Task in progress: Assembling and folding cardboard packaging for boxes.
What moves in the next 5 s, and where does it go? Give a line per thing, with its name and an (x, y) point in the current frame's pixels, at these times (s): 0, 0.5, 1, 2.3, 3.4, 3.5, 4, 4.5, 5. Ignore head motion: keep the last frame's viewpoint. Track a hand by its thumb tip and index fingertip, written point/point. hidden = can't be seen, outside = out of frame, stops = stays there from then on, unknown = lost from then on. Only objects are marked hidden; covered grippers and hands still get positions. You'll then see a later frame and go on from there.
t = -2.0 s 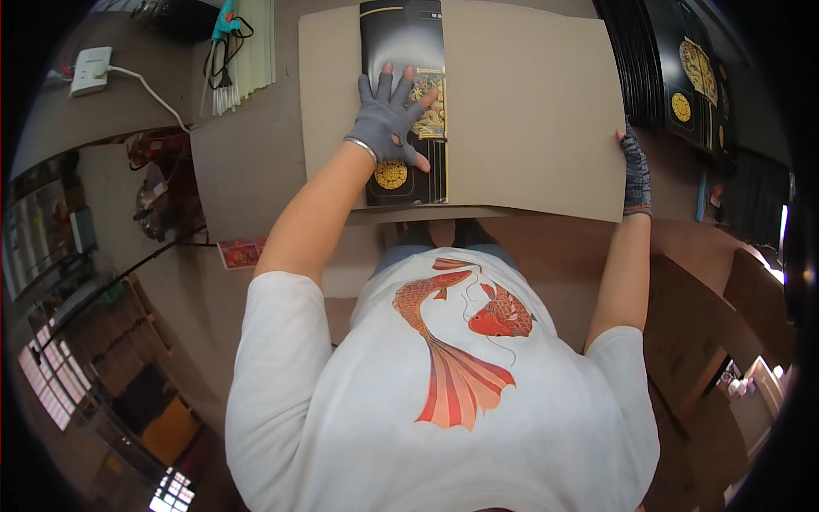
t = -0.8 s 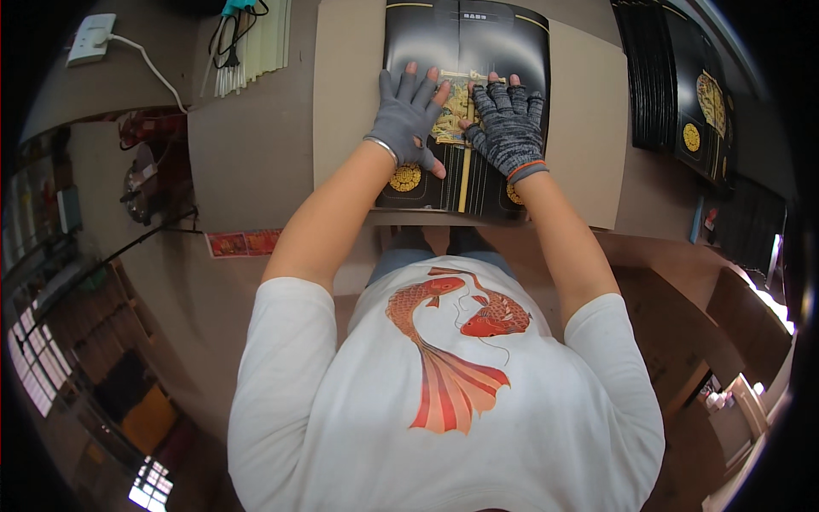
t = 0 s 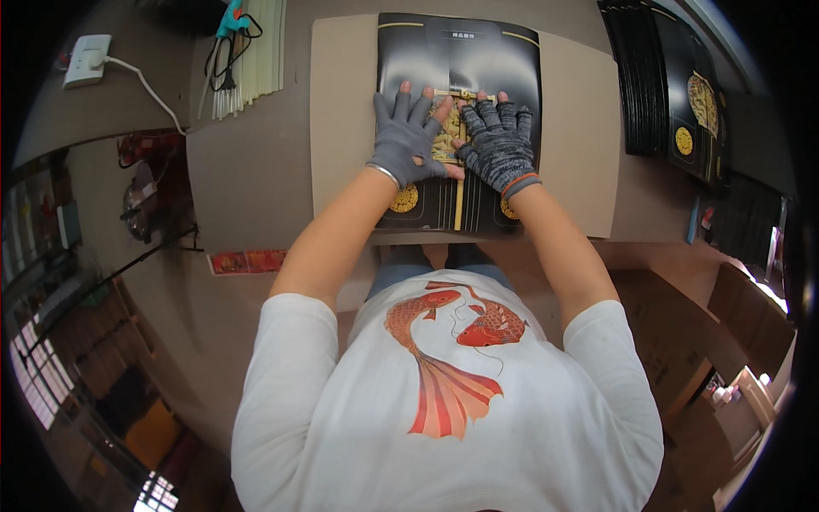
black and gold cardboard box sleeve: (458, 124) (460, 116) (464, 110) (455, 107) (462, 121) (461, 116) (467, 111) (464, 118) (504, 124)
left hand: (457, 179)/(446, 97) (460, 171)/(451, 100) (450, 180)/(443, 109) (429, 73)/(425, 27) (458, 216)/(447, 148) (455, 224)/(447, 153) (448, 242)/(446, 164) (449, 223)/(440, 147) (409, 168)/(409, 163)
right hand: (459, 140)/(467, 101) (464, 145)/(467, 102) (494, 37)/(507, 6) (461, 140)/(460, 104) (459, 131)/(462, 99) (463, 120)/(469, 87) (507, 13)/outside (485, 250)/(494, 215) (532, 212)/(533, 209)

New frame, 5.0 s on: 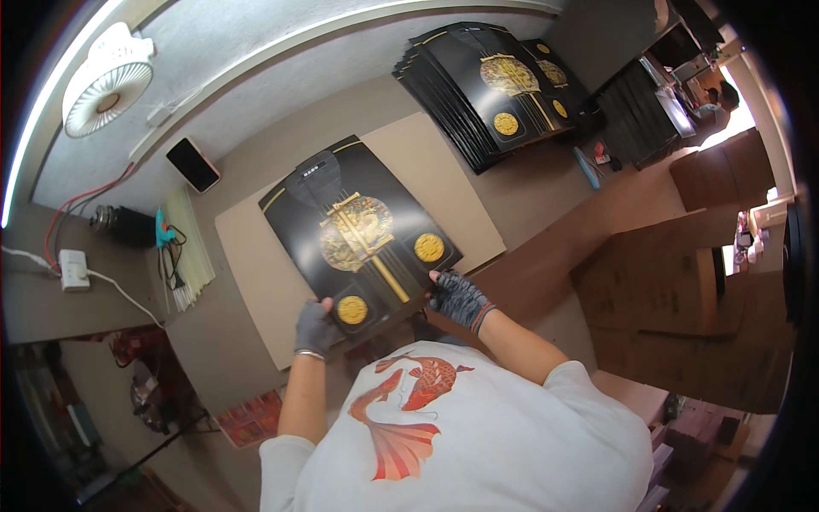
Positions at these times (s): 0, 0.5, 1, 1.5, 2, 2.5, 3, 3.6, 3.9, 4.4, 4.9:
black and gold cardboard box sleeve: (356, 230) (504, 80) (503, 69) stops
black and gold cardboard box sleeve: (442, 186) (442, 186) (442, 186) (442, 186) (442, 186) (361, 230) (342, 233) stops
left hand: (326, 298)/(326, 294) (368, 279)/(367, 275) (326, 302)/(321, 299) (296, 318)/(278, 312) (277, 331)/(252, 337) (273, 324)/(260, 325) (250, 335)/(237, 328) (242, 327)/(233, 320) (244, 330)/(241, 319) (246, 328)/(243, 329) (238, 329)/(228, 307)
right hand: (427, 275)/(430, 272) (557, 148)/(559, 152) (535, 127)/(557, 127) (521, 125)/(537, 124) (480, 236)/(493, 210) (489, 222)/(490, 207) (476, 232)/(479, 214) (468, 248)/(480, 216) (497, 211)/(494, 210) (474, 235)/(477, 227) (482, 215)/(468, 216)

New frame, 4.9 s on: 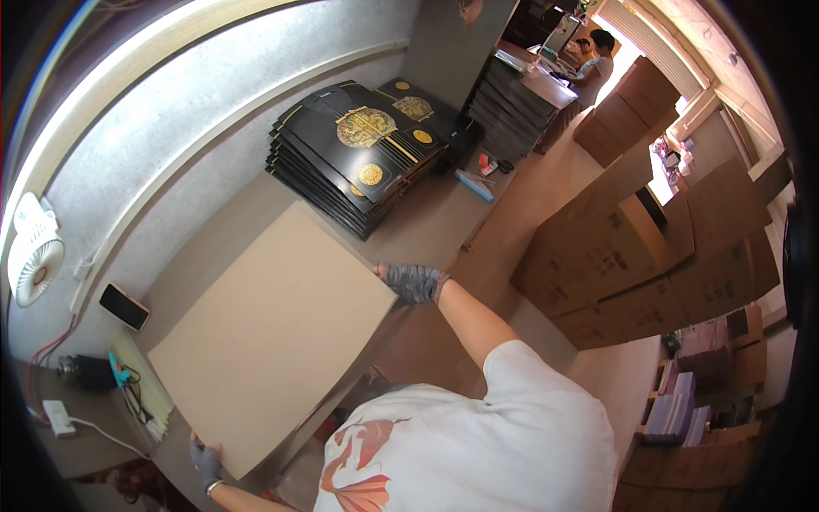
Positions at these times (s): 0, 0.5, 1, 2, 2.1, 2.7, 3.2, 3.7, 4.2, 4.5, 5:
black and gold cardboard box sleeve: (269, 335) (265, 337) (287, 321) (291, 323) (290, 322) (297, 324) (280, 333) (284, 333) stops
left hand: (214, 446)/(198, 428) (207, 442)/(194, 426) (207, 381)/(199, 377) (296, 381)/(247, 335) (296, 380)/(246, 334) unknown
right hand: (379, 280)/(370, 283) (358, 276)/(358, 263) (365, 270)/(365, 248) (381, 259)/(366, 239) (381, 259)/(366, 238) (370, 254)/(360, 236) (287, 341)/(266, 299) (289, 358)/(271, 328) (290, 363)/(269, 331) (292, 362)/(271, 331) (288, 356)/(267, 319)

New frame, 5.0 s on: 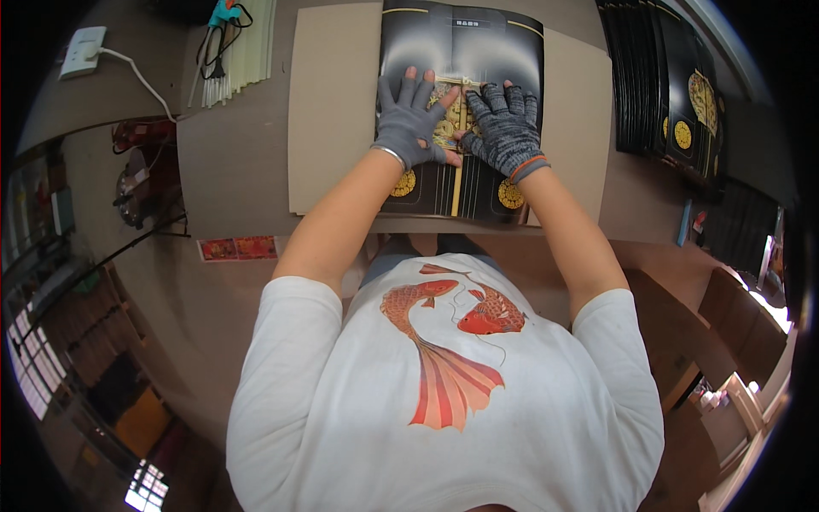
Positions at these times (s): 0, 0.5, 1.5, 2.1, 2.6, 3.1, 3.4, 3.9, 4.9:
right hand: (457, 140)/(473, 89) (451, 142)/(467, 88) (507, 6)/outside (485, 214)/(482, 189) (458, 133)/(460, 104) (456, 127)/(462, 90) (457, 130)/(466, 97) (500, 76)/(504, 51) (503, 231)/(512, 205)

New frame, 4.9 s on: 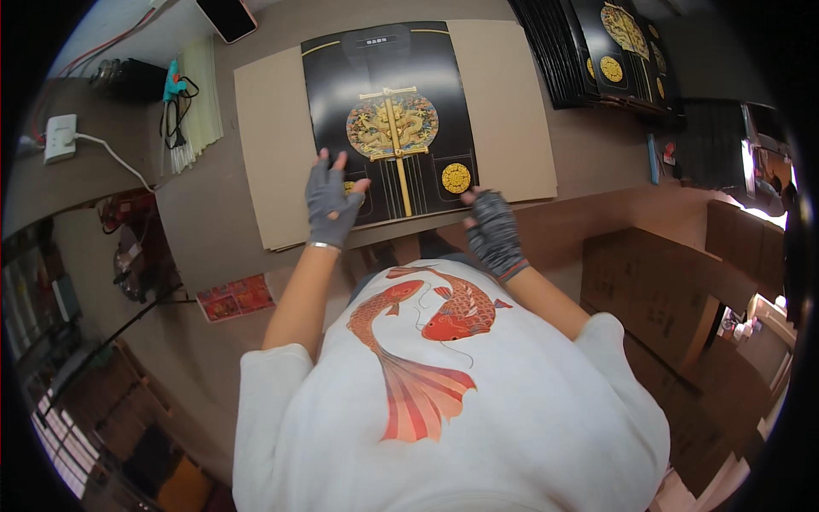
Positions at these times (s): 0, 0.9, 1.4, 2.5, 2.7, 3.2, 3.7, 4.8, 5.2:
black and gold cardboard box sleeve: (390, 120) (584, 43) (624, 32) stops
black and gold cardboard box sleeve: (509, 109) (509, 109) (509, 109) (387, 125) (393, 122) (415, 123) (402, 125) (395, 124) (396, 124)
left hand: (373, 190)/(342, 151) (417, 182)/(419, 178) (282, 193)/(244, 189) (252, 187)/(251, 183) (263, 173)/(244, 142) (391, 152)/(374, 113) (380, 191)/(373, 110) (403, 174)/(385, 110) (404, 175)/(382, 109)
right hand: (467, 219)/(467, 191) (619, 129)/(619, 127) (653, 100)/(647, 101) (549, 157)/(549, 140) (553, 157)/(558, 136) (579, 103)/(551, 86) (414, 135)/(423, 76) (401, 95)/(408, 61) (401, 86)/(414, 51)

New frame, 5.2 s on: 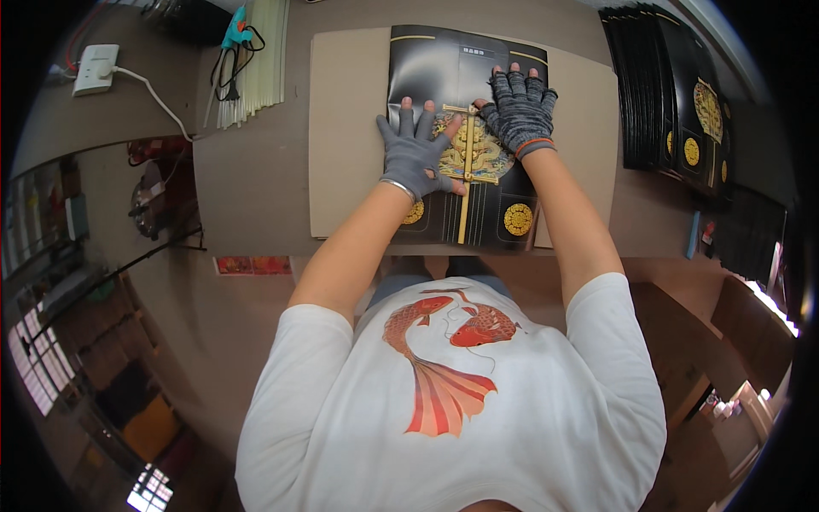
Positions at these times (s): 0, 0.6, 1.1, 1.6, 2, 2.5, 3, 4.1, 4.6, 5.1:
black and gold cardboard box sleeve: (467, 138) (465, 139) (463, 141) (460, 144) (460, 148) (460, 137) (469, 148) (455, 139) (449, 141) (456, 129)
left hand: (463, 194)/(457, 119) (468, 173)/(463, 94) (467, 173)/(462, 96) (465, 173)/(460, 98) (463, 179)/(458, 97) (464, 170)/(457, 92) (447, 57)/(433, 13) (473, 207)/(452, 141) (467, 227)/(444, 149) (453, 211)/(440, 151)

